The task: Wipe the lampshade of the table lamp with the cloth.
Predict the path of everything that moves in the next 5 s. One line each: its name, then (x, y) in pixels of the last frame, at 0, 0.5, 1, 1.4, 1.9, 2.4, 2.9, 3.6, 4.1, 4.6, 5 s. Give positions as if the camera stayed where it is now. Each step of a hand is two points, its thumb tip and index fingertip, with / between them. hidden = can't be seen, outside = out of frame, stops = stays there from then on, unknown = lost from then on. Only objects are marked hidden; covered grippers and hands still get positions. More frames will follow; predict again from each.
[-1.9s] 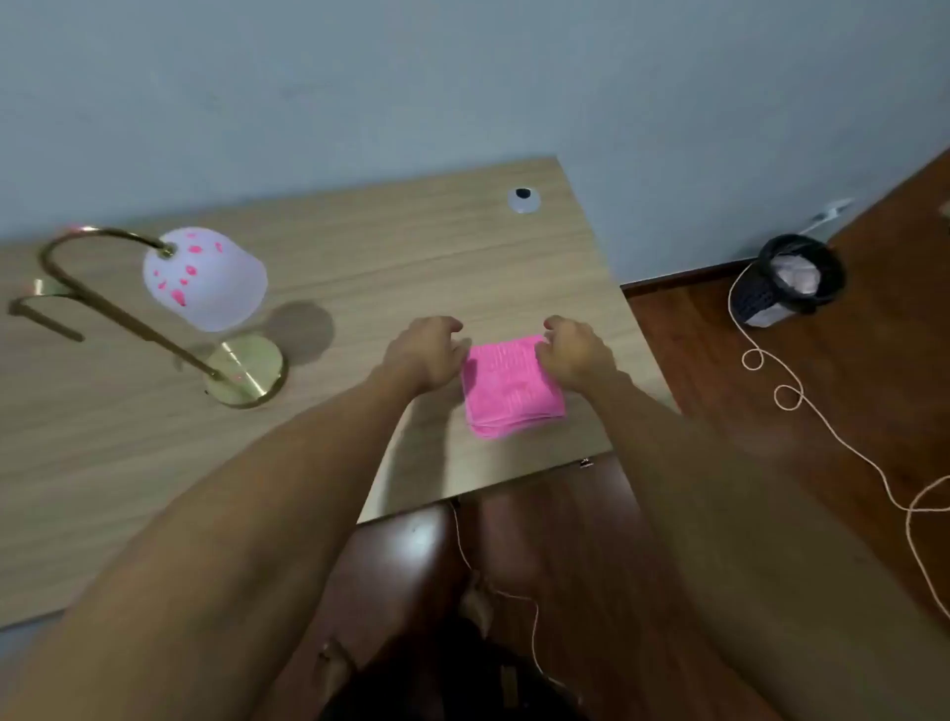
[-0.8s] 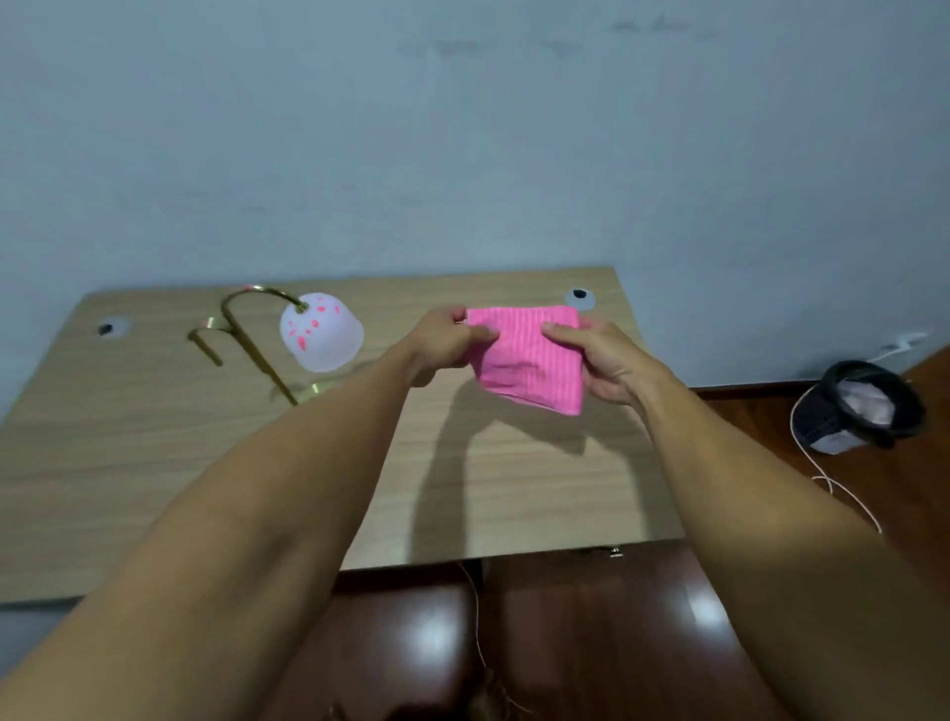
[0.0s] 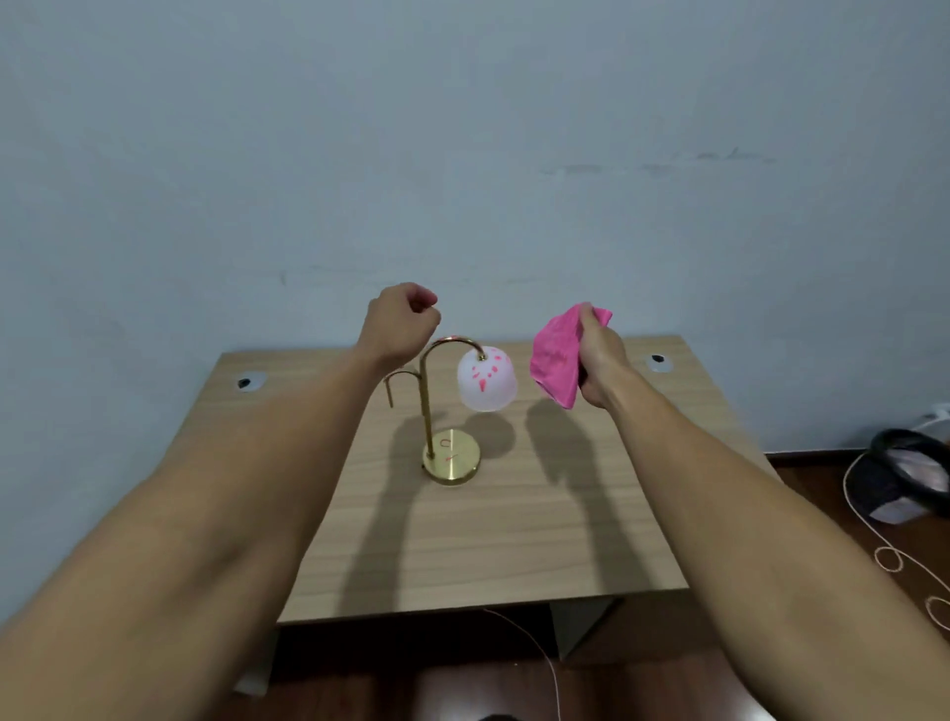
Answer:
pink cloth: (561, 354) (488, 357) (493, 351) (497, 364) (486, 354) (488, 363) (490, 383) (492, 377) (489, 366) (483, 364) (492, 365)
left hand: (428, 316)/(434, 305) (437, 353)/(433, 351) (435, 355)/(428, 363) stops
right hand: (578, 304)/(556, 327) (488, 328)/(464, 323) (498, 339)/(486, 328) (518, 339)/(483, 340) (498, 332)/(469, 345) (504, 343)/(478, 342) (481, 367)/(516, 357) (482, 365)/(517, 361) (469, 355)/(487, 336) (498, 339)/(474, 344) (467, 370)/(485, 343)

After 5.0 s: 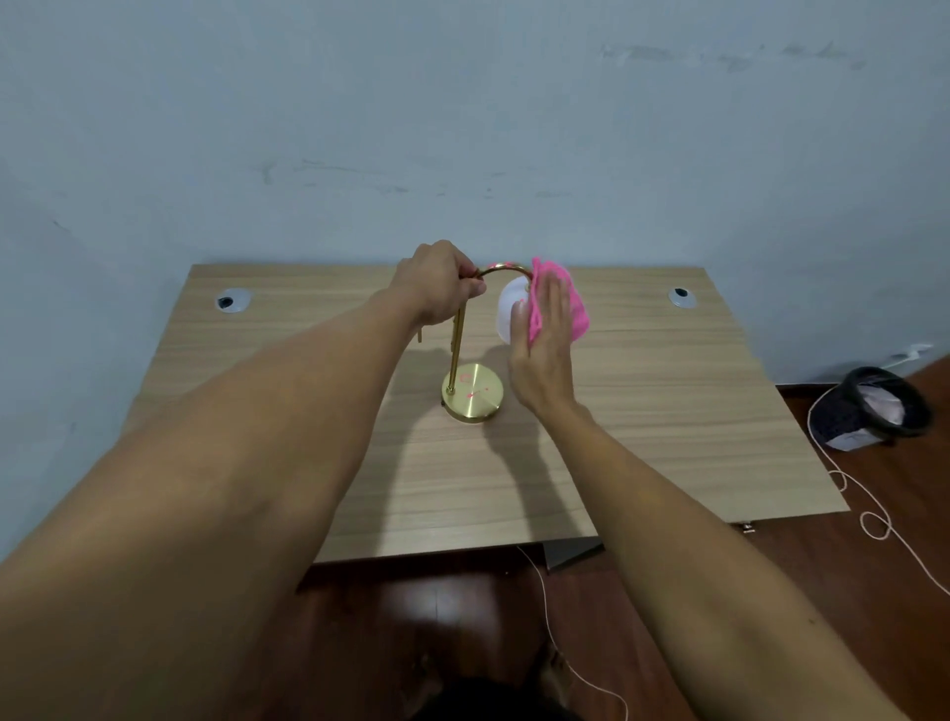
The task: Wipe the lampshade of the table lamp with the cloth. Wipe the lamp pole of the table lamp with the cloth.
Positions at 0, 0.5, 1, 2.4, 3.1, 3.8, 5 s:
pink cloth: (558, 300) (534, 315) (533, 334) (564, 288) (547, 339) (555, 299) (531, 287)
left hand: (483, 283)/(478, 288) (483, 284)/(478, 289) (482, 285)/(480, 293) (482, 285)/(480, 289) (482, 286)/(478, 291) (483, 286)/(478, 291) (428, 329)/(424, 330)
right hand: (524, 304)/(541, 272) (504, 350)/(518, 305) (509, 369)/(514, 323) (563, 263)/(546, 242) (568, 292)/(540, 299) (558, 282)/(535, 267) (471, 276)/(473, 260)

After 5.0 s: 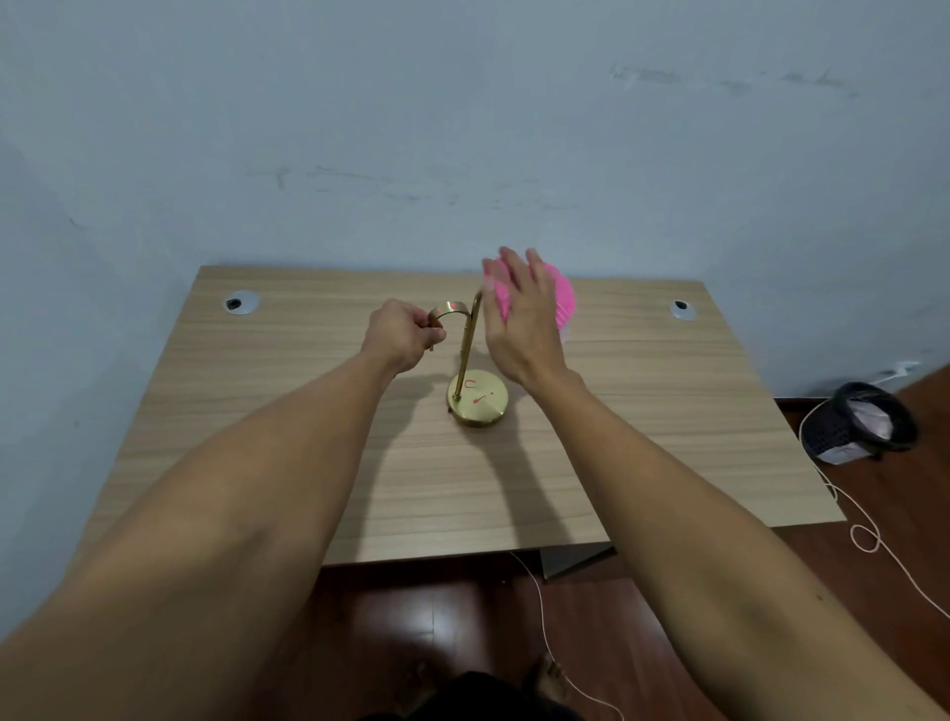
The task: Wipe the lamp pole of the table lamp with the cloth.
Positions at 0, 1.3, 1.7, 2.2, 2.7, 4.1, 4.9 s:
pink cloth: (546, 296) (491, 393) (478, 325) (505, 310) (529, 333) (496, 302) (449, 316)
left hand: (442, 335)/(437, 336) (438, 336)/(438, 336) (436, 339)/(437, 340) (439, 337)/(437, 338) (438, 337)/(440, 338) (435, 338)/(438, 338) (432, 351)/(438, 352)
right hand: (489, 284)/(489, 269) (529, 346)/(505, 359) (506, 280)/(481, 277) (531, 281)/(516, 282) (575, 311)/(545, 317) (514, 292)/(486, 318) (431, 341)/(429, 304)

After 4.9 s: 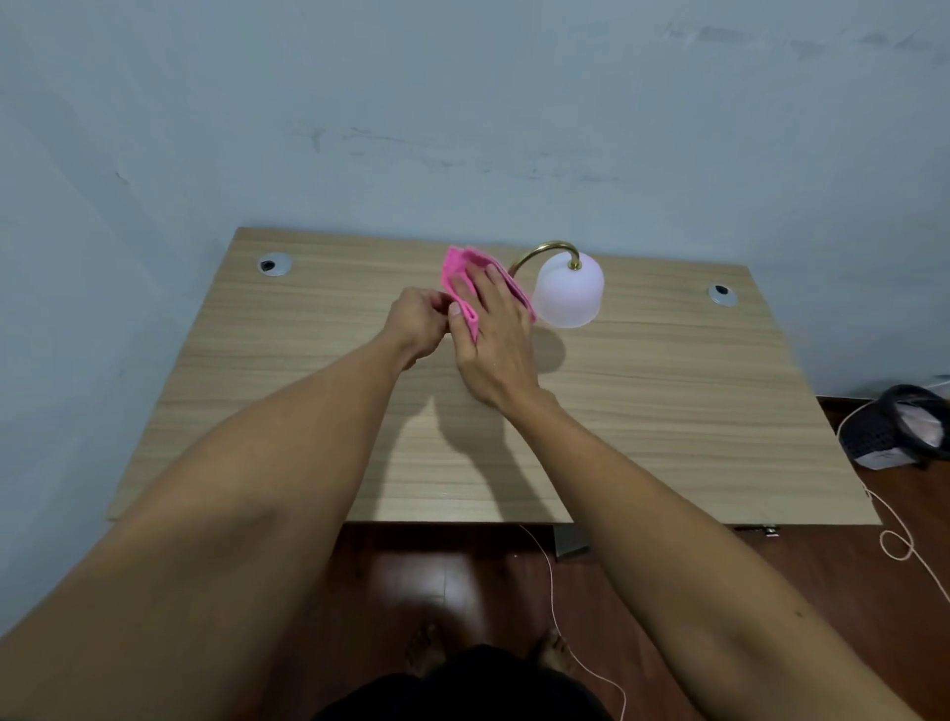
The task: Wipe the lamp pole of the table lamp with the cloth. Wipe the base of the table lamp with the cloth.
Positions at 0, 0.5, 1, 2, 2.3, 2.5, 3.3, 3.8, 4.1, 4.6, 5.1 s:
pink cloth: (478, 282) (483, 293) (482, 297) (488, 298) (511, 356) (545, 355) (561, 399) (551, 375) (534, 352) (528, 357) (523, 356)
left hand: (458, 319)/(465, 320) (459, 325)/(463, 322) (459, 328)/(464, 315) (466, 326)/(468, 316) (471, 325)/(468, 315) (472, 324)/(470, 315) (465, 312)/(460, 305) (502, 316)/(488, 316) (503, 300)/(495, 312) stops
right hand: (458, 307)/(458, 270) (461, 318)/(467, 280) (466, 319)/(465, 293) (474, 314)/(468, 290) (528, 320)/(511, 324) (571, 320)/(546, 330) (587, 359)/(558, 381) (574, 335)/(548, 359) (516, 326)/(504, 337) (511, 379)/(496, 357) (500, 377)/(492, 351)

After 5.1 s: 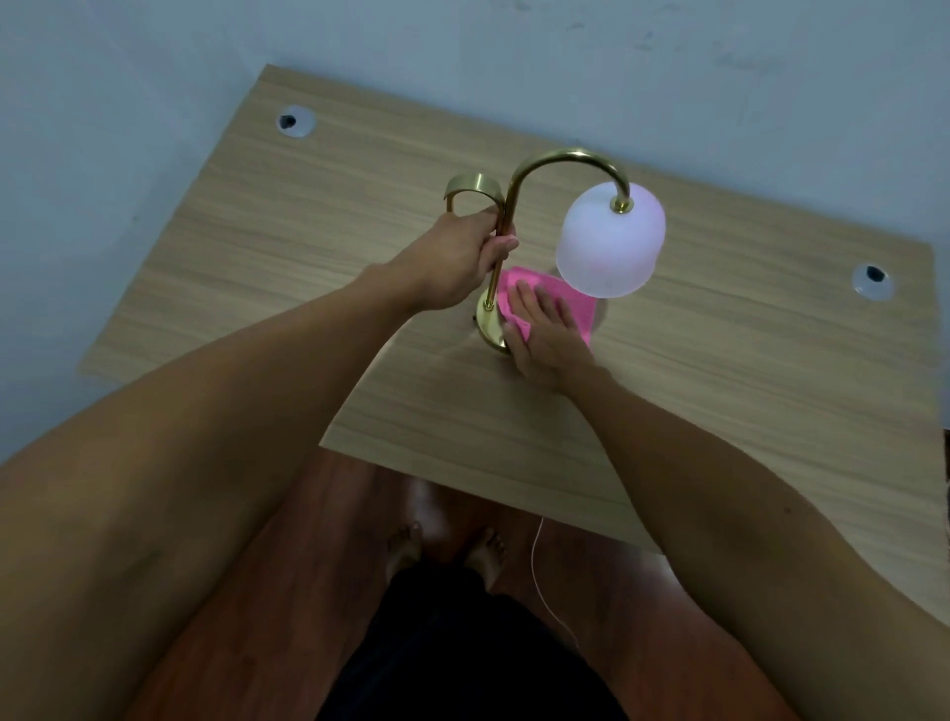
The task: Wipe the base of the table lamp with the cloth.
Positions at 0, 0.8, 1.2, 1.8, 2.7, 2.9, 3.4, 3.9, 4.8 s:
pink cloth: (549, 305) (530, 331) (534, 329) (554, 323) (537, 298) (550, 299) (536, 314) (557, 318) (528, 337)
right hand: (510, 326)/(514, 288) (485, 363)/(493, 324) (491, 358)/(498, 318) (515, 351)/(521, 311) (502, 324)/(497, 288) (525, 324)/(524, 283) (503, 349)/(500, 308) (524, 350)/(526, 305) (505, 385)/(488, 351)

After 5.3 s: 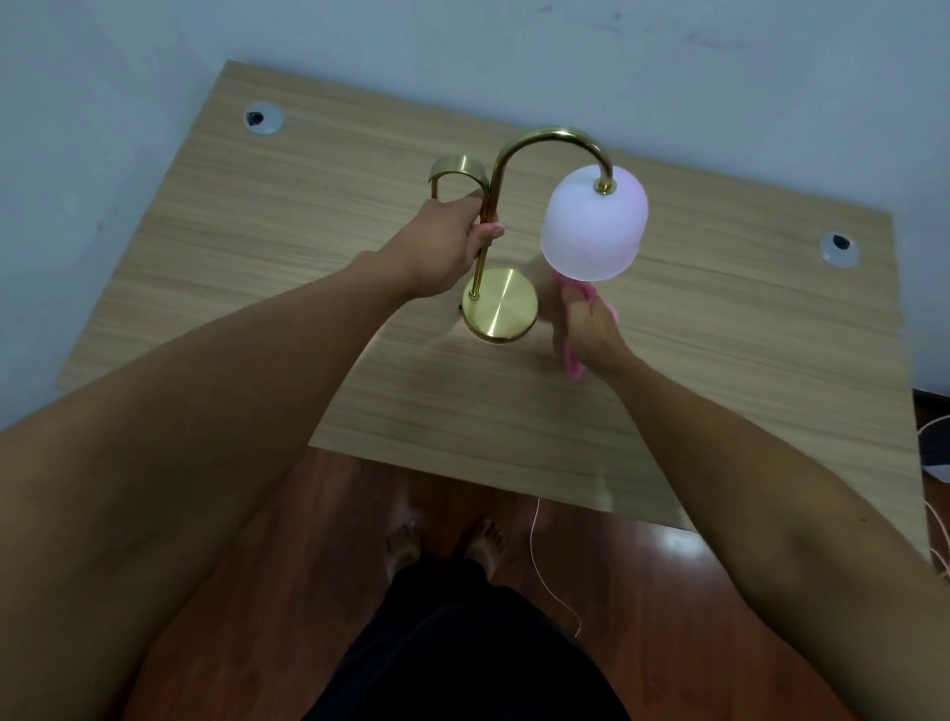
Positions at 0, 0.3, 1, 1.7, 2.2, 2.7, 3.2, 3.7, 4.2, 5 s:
pink cloth: (576, 327) (547, 329) (552, 313) (486, 337) (548, 315) (425, 333) (572, 323) (474, 340) (475, 326) (426, 313)
right hand: (569, 288)/(553, 303) (493, 328)/(516, 302) (556, 290)/(546, 270) (448, 367)/(456, 333) (547, 312)/(537, 285) (421, 355)/(437, 321) (572, 338)/(586, 288) (440, 361)/(447, 347) (482, 383)/(480, 338) (401, 363)/(413, 331)

